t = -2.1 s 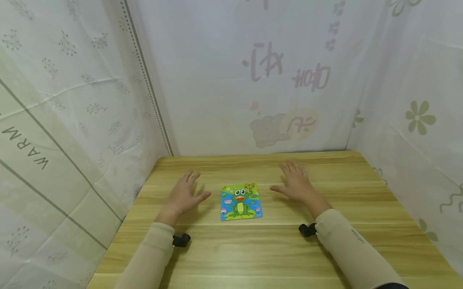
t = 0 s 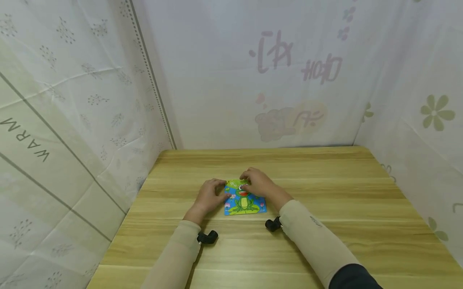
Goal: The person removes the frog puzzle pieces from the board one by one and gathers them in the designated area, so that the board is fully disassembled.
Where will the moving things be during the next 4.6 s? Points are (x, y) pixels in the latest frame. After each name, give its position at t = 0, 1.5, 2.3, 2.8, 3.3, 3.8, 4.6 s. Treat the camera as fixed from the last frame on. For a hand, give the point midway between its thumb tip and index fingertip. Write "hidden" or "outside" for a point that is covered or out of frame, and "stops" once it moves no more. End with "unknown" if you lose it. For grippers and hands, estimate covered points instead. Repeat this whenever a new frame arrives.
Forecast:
green and blue corner puzzle piece: (233, 186) (232, 186) (232, 186) (232, 186) (232, 186) (235, 184) (248, 179)
right hand: (235, 185) (231, 188) (231, 187) (231, 185) (230, 184) (233, 181) (247, 177)

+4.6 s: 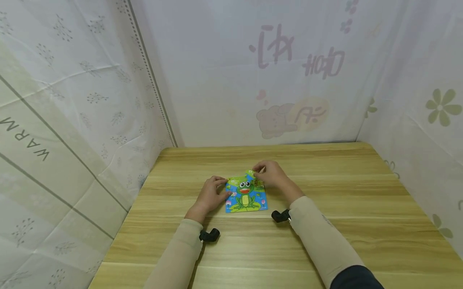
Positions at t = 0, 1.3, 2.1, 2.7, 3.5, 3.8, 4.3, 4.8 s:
green and blue corner puzzle piece: (250, 176) (271, 177) (275, 180) (276, 181) (275, 181) (275, 181) (275, 181) hidden
right hand: (249, 174) (270, 175) (275, 177) (275, 177) (274, 176) (274, 176) (270, 174) (258, 176)

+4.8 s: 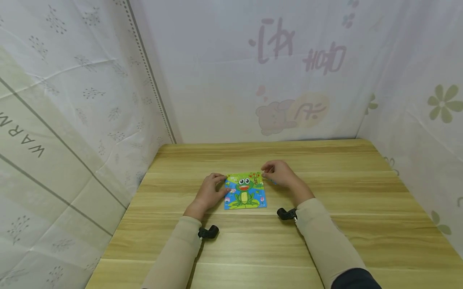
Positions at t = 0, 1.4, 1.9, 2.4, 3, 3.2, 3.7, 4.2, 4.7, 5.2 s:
left hand: (223, 184) (224, 184) (224, 184) (224, 184) (224, 184) (224, 184) (224, 184) (224, 183) (225, 184) (234, 192)
right hand: (258, 173) (243, 179) stops

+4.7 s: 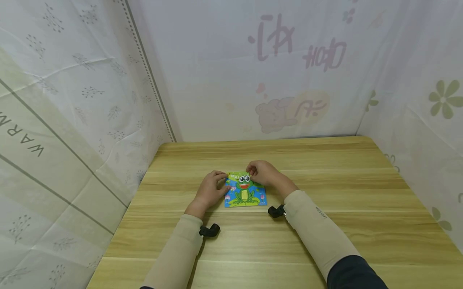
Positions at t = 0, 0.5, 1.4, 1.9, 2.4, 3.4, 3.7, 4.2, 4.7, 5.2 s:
frog eyes puzzle piece: (244, 177) (244, 177) (245, 175) (246, 176) (248, 176) (261, 174) (265, 173) (277, 170) (285, 170) (292, 173)
left hand: (225, 182) (235, 189) stops
right hand: (244, 176) (244, 176) (244, 175) (245, 175) (247, 174) (262, 172) (266, 171) (278, 168) (286, 169) (293, 171)

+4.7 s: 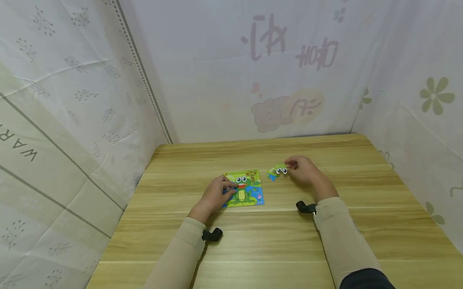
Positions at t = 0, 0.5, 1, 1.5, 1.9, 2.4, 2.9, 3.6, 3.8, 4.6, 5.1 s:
frog eyes puzzle piece: (281, 169) (288, 172) stops
left hand: (233, 190) (233, 190) (233, 190) (232, 190) (232, 190) (233, 189) (239, 191) (243, 192) stops
right hand: (282, 168) (289, 170) (290, 172) (290, 171) (290, 171) (281, 167) (262, 172) (251, 177) stops

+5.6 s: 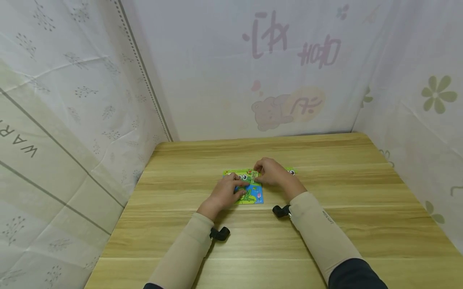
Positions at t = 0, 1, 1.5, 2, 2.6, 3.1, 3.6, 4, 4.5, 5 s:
green corner puzzle piece with reeds: (253, 174) (257, 175) (262, 175) (274, 171) (286, 170) (296, 172) (306, 174) stops
right hand: (249, 177) (252, 177) (258, 176) (270, 171) (283, 170) (295, 172) (303, 173) stops

